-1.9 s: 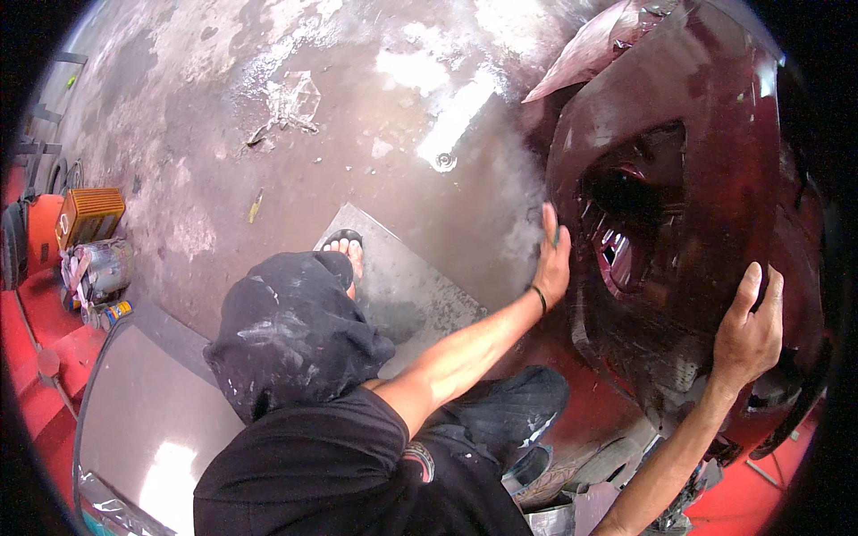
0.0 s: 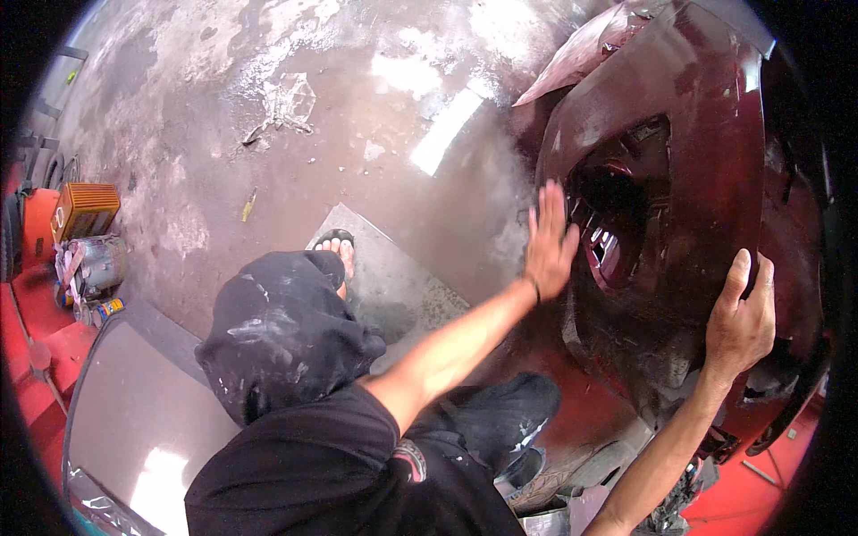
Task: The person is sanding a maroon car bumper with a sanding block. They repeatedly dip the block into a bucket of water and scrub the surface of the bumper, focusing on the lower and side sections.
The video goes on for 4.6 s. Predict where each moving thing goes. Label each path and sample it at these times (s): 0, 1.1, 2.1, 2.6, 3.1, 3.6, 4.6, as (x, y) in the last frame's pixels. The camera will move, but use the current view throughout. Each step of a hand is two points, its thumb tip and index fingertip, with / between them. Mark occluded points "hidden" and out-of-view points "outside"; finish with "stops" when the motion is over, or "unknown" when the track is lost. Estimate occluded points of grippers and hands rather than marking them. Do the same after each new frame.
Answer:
green and yellow sanding block: (562, 221) (562, 225) (673, 122) (595, 131) (566, 133) (573, 152) (555, 145)
left hand: (576, 232)/(558, 190) (572, 223)/(556, 186) (672, 128)/(661, 95) (603, 134)/(590, 108) (591, 148)/(577, 119) (576, 161)/(565, 130) (559, 139)/(555, 126)
right hand: (745, 255)/(760, 252) (745, 260)/(758, 259) (748, 262)/(763, 261) (748, 258)/(762, 255) (745, 250)/(765, 243) (747, 264)/(765, 258) (772, 339)/(785, 342)

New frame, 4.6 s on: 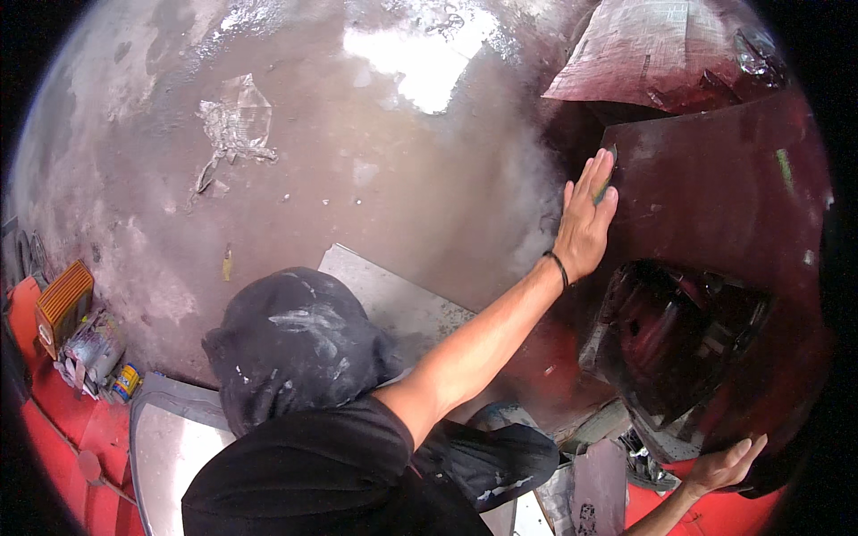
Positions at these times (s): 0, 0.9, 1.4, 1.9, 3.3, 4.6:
green and yellow sanding block: (605, 181) (732, 153) (720, 165) (711, 191) (606, 265) (823, 232)
left hand: (613, 181)/(605, 147) (742, 170)/(730, 124) (730, 176)/(702, 121) (716, 206)/(704, 143) (618, 272)/(609, 216) unknown
right hand: (750, 442)/(764, 434) (752, 438)/(767, 428) (752, 432)/(769, 423) (751, 432)/(768, 421) (750, 432)/(766, 419) (741, 417)/(751, 412)

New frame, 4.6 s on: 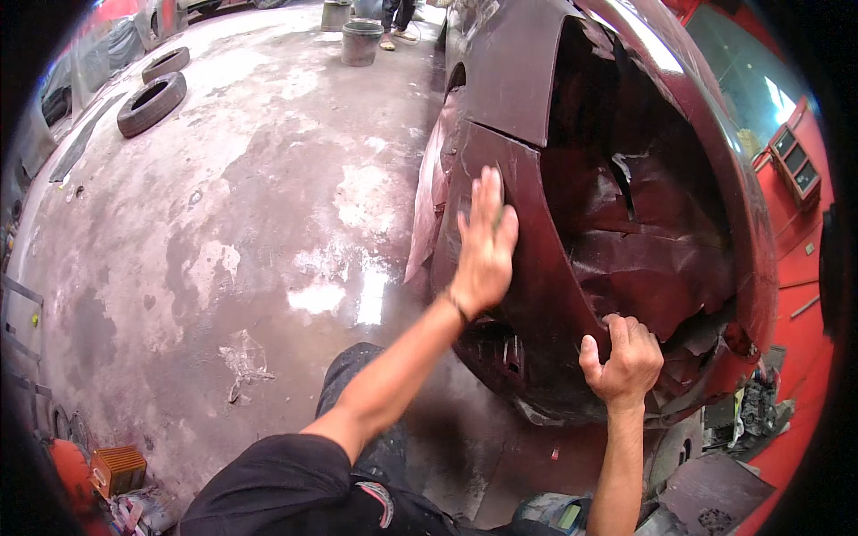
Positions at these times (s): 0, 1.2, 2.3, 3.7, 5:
green and yellow sanding block: (497, 205) (535, 227) (507, 155) (574, 279) (503, 185)
left hand: (510, 215)/(490, 174) (549, 240)/(533, 186) (528, 186)/(513, 147) (578, 301)/(565, 241) (511, 184)/(487, 155)
right hand: (588, 335)/(612, 322) (593, 334)/(615, 323) (552, 501)/(550, 507) (644, 311)/(644, 297) (650, 319)/(644, 314)

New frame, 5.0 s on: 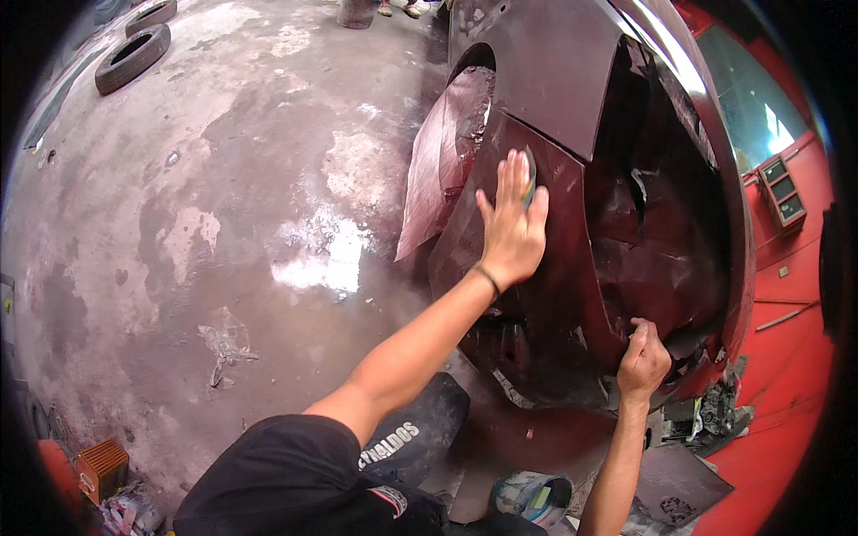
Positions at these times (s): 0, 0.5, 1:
green and yellow sanding block: (528, 184) (507, 159) (505, 111)
left hand: (538, 185)/(514, 150) (519, 156)/(492, 131) (520, 118)/(494, 102)

